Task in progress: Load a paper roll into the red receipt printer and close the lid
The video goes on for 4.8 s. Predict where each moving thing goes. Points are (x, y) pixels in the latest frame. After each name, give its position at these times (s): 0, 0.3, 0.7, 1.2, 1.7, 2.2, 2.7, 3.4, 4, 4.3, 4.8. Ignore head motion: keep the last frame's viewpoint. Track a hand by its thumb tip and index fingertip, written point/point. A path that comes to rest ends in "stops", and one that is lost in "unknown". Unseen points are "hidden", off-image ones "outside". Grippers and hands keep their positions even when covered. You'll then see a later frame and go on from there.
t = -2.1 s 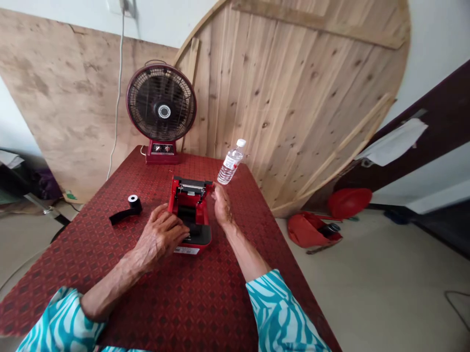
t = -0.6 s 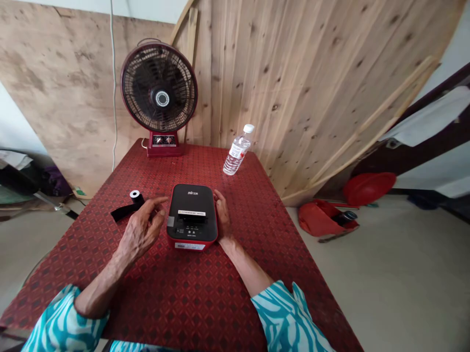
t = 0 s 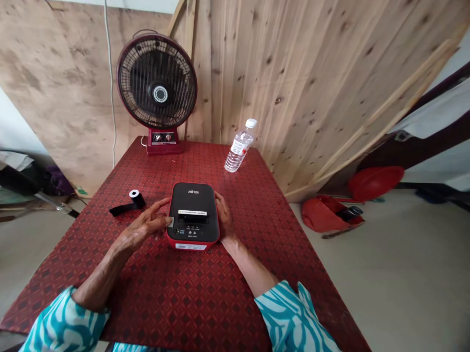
black paper roll with white core: (137, 199) (137, 199) (137, 199) (137, 199) (137, 199) (137, 199) (137, 199) (138, 198) (193, 201) (197, 201) (195, 207)
black paper roll with white core: (191, 208) (191, 208) (191, 208) (193, 203) (192, 202) (159, 174) (163, 183) stops
left hand: (173, 217)/(172, 200) (173, 218)/(171, 200) (173, 217)/(171, 199) (196, 196)/(199, 200) (193, 207)/(198, 203) (160, 175)/(154, 162) (162, 181)/(156, 170) (137, 200)/(136, 193) (190, 208)/(189, 195) (193, 204)/(196, 194) (190, 208)/(197, 206)

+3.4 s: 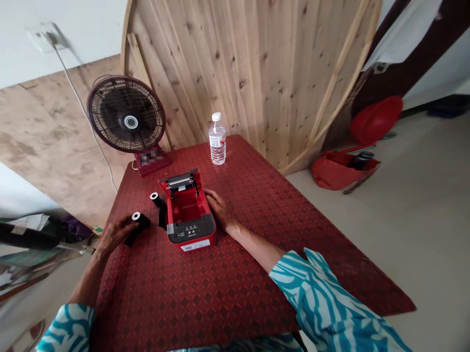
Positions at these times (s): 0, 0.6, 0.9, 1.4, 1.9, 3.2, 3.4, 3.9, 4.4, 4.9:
black paper roll with white core: (140, 220) (181, 207) (187, 205) (189, 211) (194, 213) hidden hidden hidden hidden hidden
left hand: (140, 223)/(140, 217) (182, 213)/(181, 202) (188, 209)/(189, 199) (188, 213)/(195, 210) (188, 222)/(191, 220) (192, 245)/(196, 233) (192, 246)/(196, 234) (179, 240)/(175, 221) (167, 226)/(167, 215) (171, 227)/(169, 211)
right hand: (207, 195)/(200, 191) (207, 196)/(199, 191) (206, 196)/(199, 191) (206, 196)/(198, 190) (206, 196)/(199, 191) (201, 182)/(196, 190) (201, 199)/(198, 194) (205, 199)/(199, 191) (208, 196)/(203, 190) (208, 197)/(202, 192)

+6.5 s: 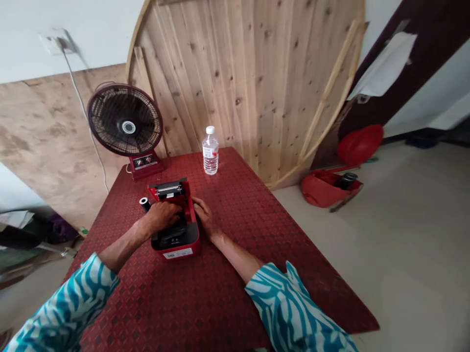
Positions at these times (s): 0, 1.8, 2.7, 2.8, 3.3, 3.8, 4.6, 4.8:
black paper roll with white core: (175, 217) (132, 215) stops
black paper roll with white core: (146, 204) (147, 204) (177, 211) (178, 211) (177, 217) stops
left hand: (177, 216)/(183, 215) (145, 203)/(144, 201) (178, 216)/(182, 209) (177, 216)/(181, 208) (178, 217)/(181, 217) (171, 231)/(175, 227) (171, 245)/(177, 242) (171, 248)/(177, 241)
right hand: (195, 204)/(189, 199) (196, 205)/(190, 200) (195, 205)/(189, 199) (195, 205)/(189, 199) (195, 205)/(189, 199) (196, 205)/(190, 199) (196, 204)/(191, 198) (196, 190)/(190, 186)

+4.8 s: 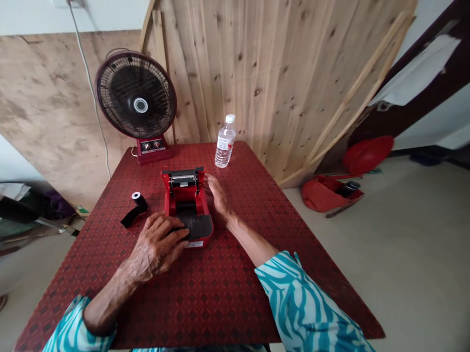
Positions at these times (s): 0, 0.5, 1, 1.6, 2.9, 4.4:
black paper roll with white core: (186, 208) (186, 208) (186, 208) (186, 208) (186, 208) (142, 178)
left hand: (183, 239)/(190, 233) (186, 246)/(191, 235) (163, 226)/(172, 217) (161, 217)/(161, 205) (168, 221)/(166, 205) (141, 180)/(143, 171)
right hand: (210, 181)/(201, 176) (203, 193)/(201, 196) (205, 197)/(199, 190) stops

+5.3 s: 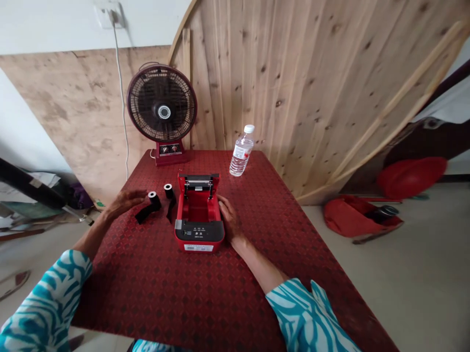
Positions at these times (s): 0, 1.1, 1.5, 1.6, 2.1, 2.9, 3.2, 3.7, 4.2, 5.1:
black paper roll with white core: (154, 200) (192, 204) (182, 211) (180, 212) (187, 210) (188, 203) (197, 215) (198, 209) (197, 212) (203, 214)
left hand: (148, 198)/(148, 191) (195, 212)/(195, 201) (182, 207)/(194, 199) (180, 208)/(193, 199) (190, 211)/(194, 203) (187, 203)/(196, 195) (196, 222)/(204, 208) (199, 211)/(206, 205) (202, 213)/(207, 206) (201, 216)/(199, 220)

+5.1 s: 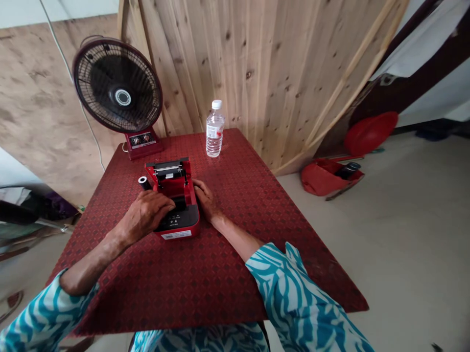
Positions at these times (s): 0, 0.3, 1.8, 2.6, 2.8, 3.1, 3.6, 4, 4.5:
left hand: (173, 204)/(175, 209) (171, 220)/(176, 222) (169, 233)/(178, 225) (159, 197)/(157, 188) (158, 199)/(157, 189) (154, 211)/(156, 197) (155, 214)/(159, 195) (155, 214)/(158, 196) (161, 201)/(163, 196)

